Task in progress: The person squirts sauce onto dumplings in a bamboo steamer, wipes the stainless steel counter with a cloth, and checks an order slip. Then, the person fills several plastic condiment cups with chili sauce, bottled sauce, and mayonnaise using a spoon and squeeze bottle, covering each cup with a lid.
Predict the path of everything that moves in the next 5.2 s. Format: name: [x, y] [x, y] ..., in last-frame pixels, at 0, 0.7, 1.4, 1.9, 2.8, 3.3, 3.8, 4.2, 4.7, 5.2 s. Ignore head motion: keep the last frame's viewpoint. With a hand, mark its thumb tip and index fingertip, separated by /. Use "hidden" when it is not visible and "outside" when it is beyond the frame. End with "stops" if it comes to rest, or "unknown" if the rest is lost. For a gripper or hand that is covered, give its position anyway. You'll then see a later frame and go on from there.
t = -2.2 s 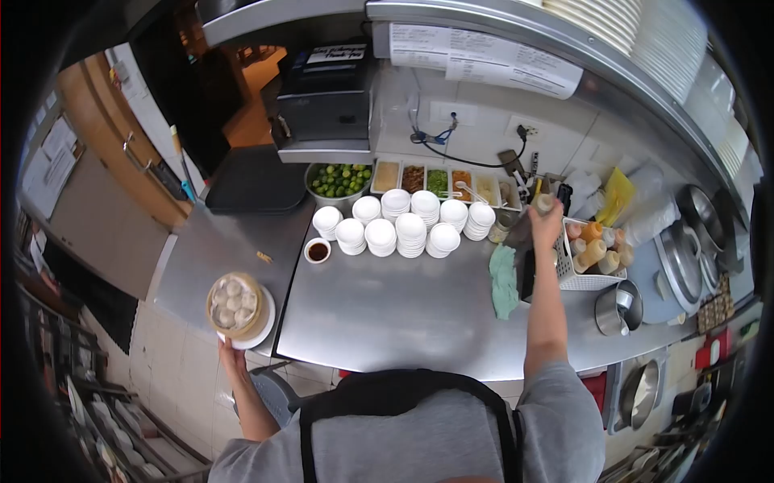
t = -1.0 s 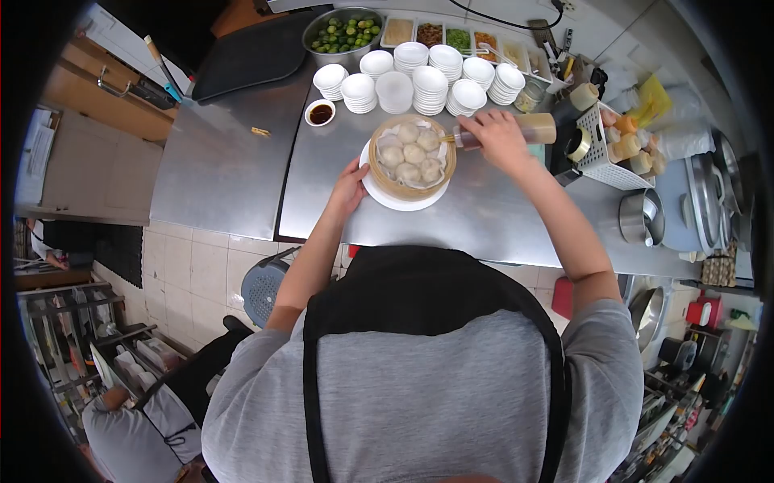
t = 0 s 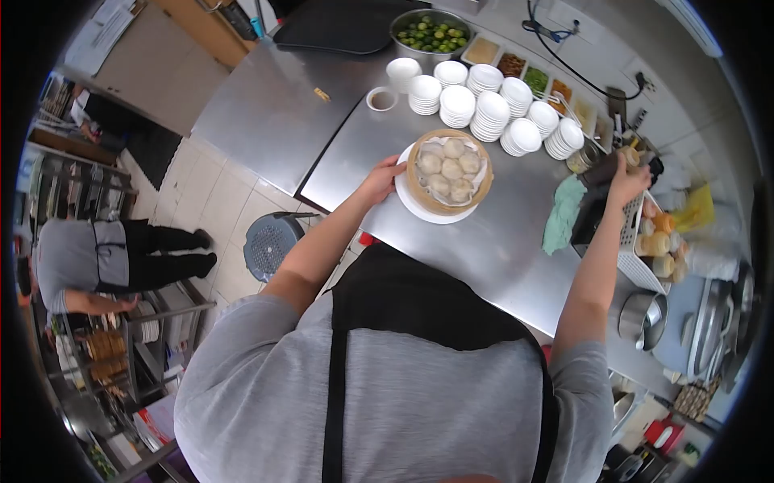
bamboo steamer of dumplings with white plate: [447, 173] [371, 162] [349, 166] [343, 173] [349, 164] [343, 164] [337, 157] [296, 118] [302, 89] [302, 89]
wooden clothespin: [322, 94] [322, 94] [322, 94] hidden hidden [406, 157] [391, 150] [335, 96] [336, 68] [336, 68]
green cloth: [564, 214] [550, 194] [564, 214] stops
left hand: [406, 164]/[412, 158] [323, 156]/[330, 149] [304, 159]/[309, 159] [306, 156]/[312, 153] [304, 157]/[311, 154] [304, 153]/[312, 153] [298, 153]/[305, 147] [265, 131]/[271, 128] [309, 101]/[316, 95] [414, 169]/[437, 168]
right hand: [621, 154]/[647, 165] [546, 191]/[560, 189] [332, 91]/[331, 90] [315, 100]/[316, 101] [332, 77]/[320, 63] [406, 148]/[407, 142] [401, 141]/[401, 142] [449, 143]/[422, 128] [462, 136]/[434, 103] [535, 173]/[510, 135]

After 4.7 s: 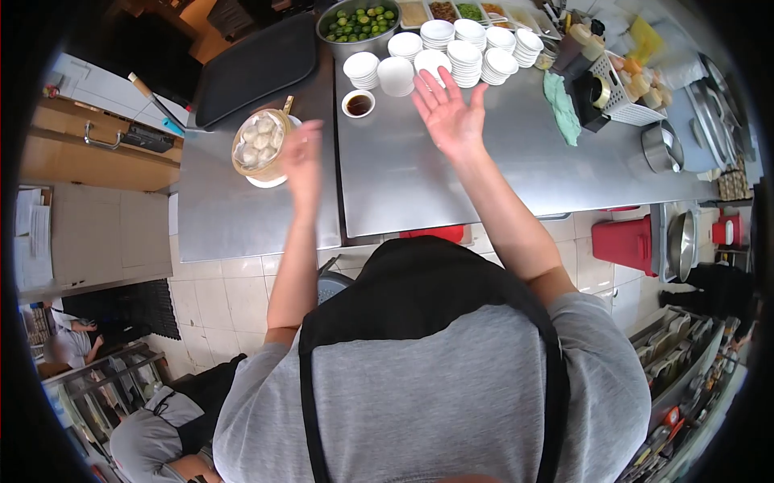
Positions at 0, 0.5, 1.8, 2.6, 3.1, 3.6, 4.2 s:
green cloth: [561, 107] [561, 107] [526, 132] [602, 157] [644, 188] [614, 167] [560, 152]
left hand: [316, 134]/[317, 125] [462, 136]/[481, 124] [376, 216]/[368, 212] unknown
right hand: [488, 84]/[438, 70] [555, 83]/[509, 65] [531, 161]/[521, 139] [595, 168]/[604, 153] [650, 182]/[653, 181] [607, 165]/[615, 156] [548, 167]/[550, 145]

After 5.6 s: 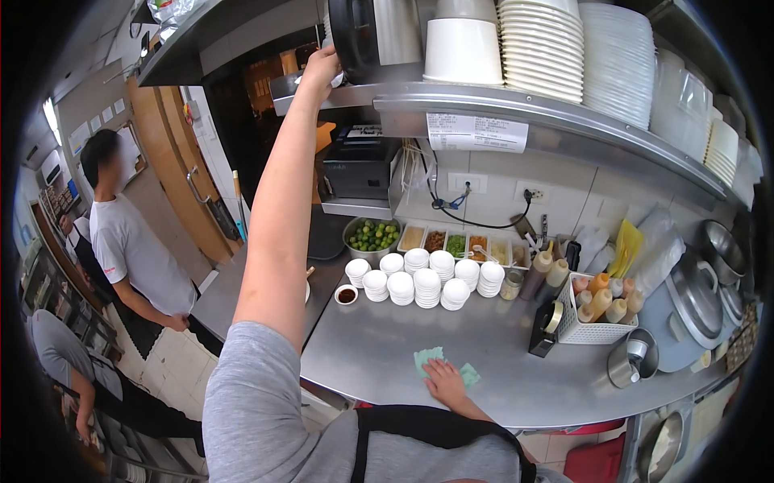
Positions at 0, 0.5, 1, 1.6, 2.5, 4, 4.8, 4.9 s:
green cloth: hidden [444, 368] [510, 333] [484, 348] [511, 351] stops
white order slip: [335, 80] [335, 80] [319, 81] [319, 81] [319, 81] hidden hidden hidden
white order slip: [452, 132] [452, 132] [452, 132] [452, 141] [415, 145] [415, 159] [419, 136] [419, 136]
clear plastic condiment cup with hinged lid: hidden hidden hidden hidden hidden hidden [444, 323] [396, 371]
left hand: [349, 44]/[352, 47] [345, 51]/[349, 44] [353, 133]/[361, 127] [438, 138]/[442, 124] [390, 156]/[375, 151] [380, 183]/[369, 183] [419, 391]/[413, 382] [394, 414]/[392, 403]

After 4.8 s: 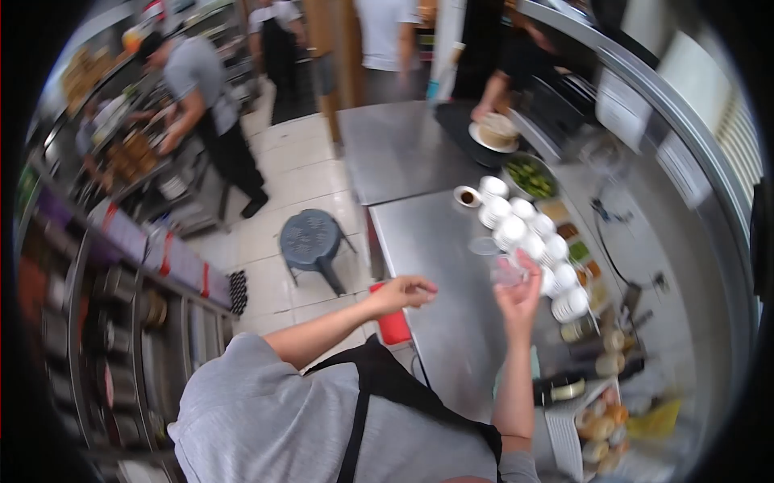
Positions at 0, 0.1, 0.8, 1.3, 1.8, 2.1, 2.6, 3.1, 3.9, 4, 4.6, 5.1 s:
clear plastic condiment cup with hinged lid: [507, 270] [434, 260] [136, 307] [74, 356] [54, 358] [54, 363] hidden hidden hidden hidden hidden hidden
left hand: [430, 300]/[435, 292] [393, 291]/[403, 286] [117, 303]/[129, 291] [69, 369]/[72, 360] unknown
right hand: [497, 286]/[524, 258] [427, 278]/[447, 253] [147, 315]/[128, 289] [69, 308]/[65, 307] unknown

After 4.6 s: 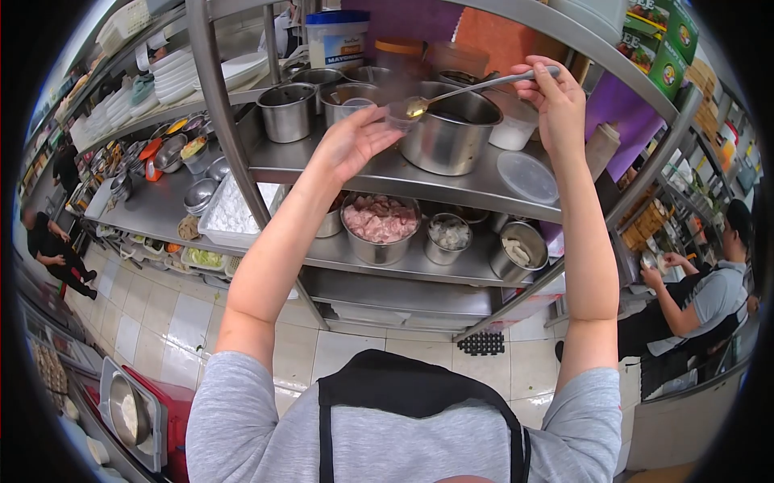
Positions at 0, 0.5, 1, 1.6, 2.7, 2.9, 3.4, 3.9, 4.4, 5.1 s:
long metal spoon: [481, 86] [482, 108] [483, 112] [481, 88] [486, 82] [497, 100] [483, 110] [480, 98] [472, 75] [485, 85]
right hand: [540, 64]/[529, 59] [499, 93]/[492, 93] [522, 96]/[512, 93] [543, 84]/[535, 80] [549, 68]/[538, 64] [511, 86]/[504, 86] [519, 94]/[509, 91] [540, 96]/[533, 93] [519, 54]/[507, 48] [548, 82]/[540, 78]

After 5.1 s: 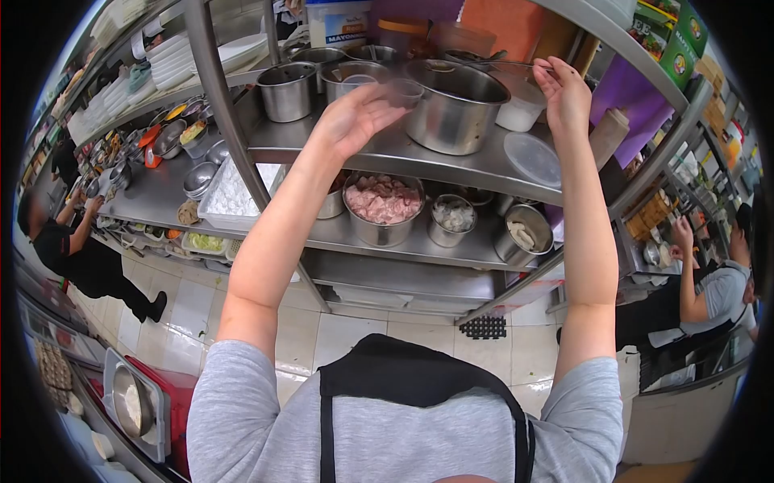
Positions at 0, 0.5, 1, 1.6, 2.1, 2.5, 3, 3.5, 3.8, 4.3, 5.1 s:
clear plastic condiment cup with hinged lid: [403, 93] [481, 201] [521, 397] outside outside outside outside stops
left hand: [373, 81]/[390, 89] [455, 182]/[473, 186] [520, 367]/[524, 379] outside outside outside outside outside outside outside unknown
right hand: [559, 62]/[550, 58] [517, 207]/[545, 166] [509, 397]/[553, 401] outside outside outside unknown

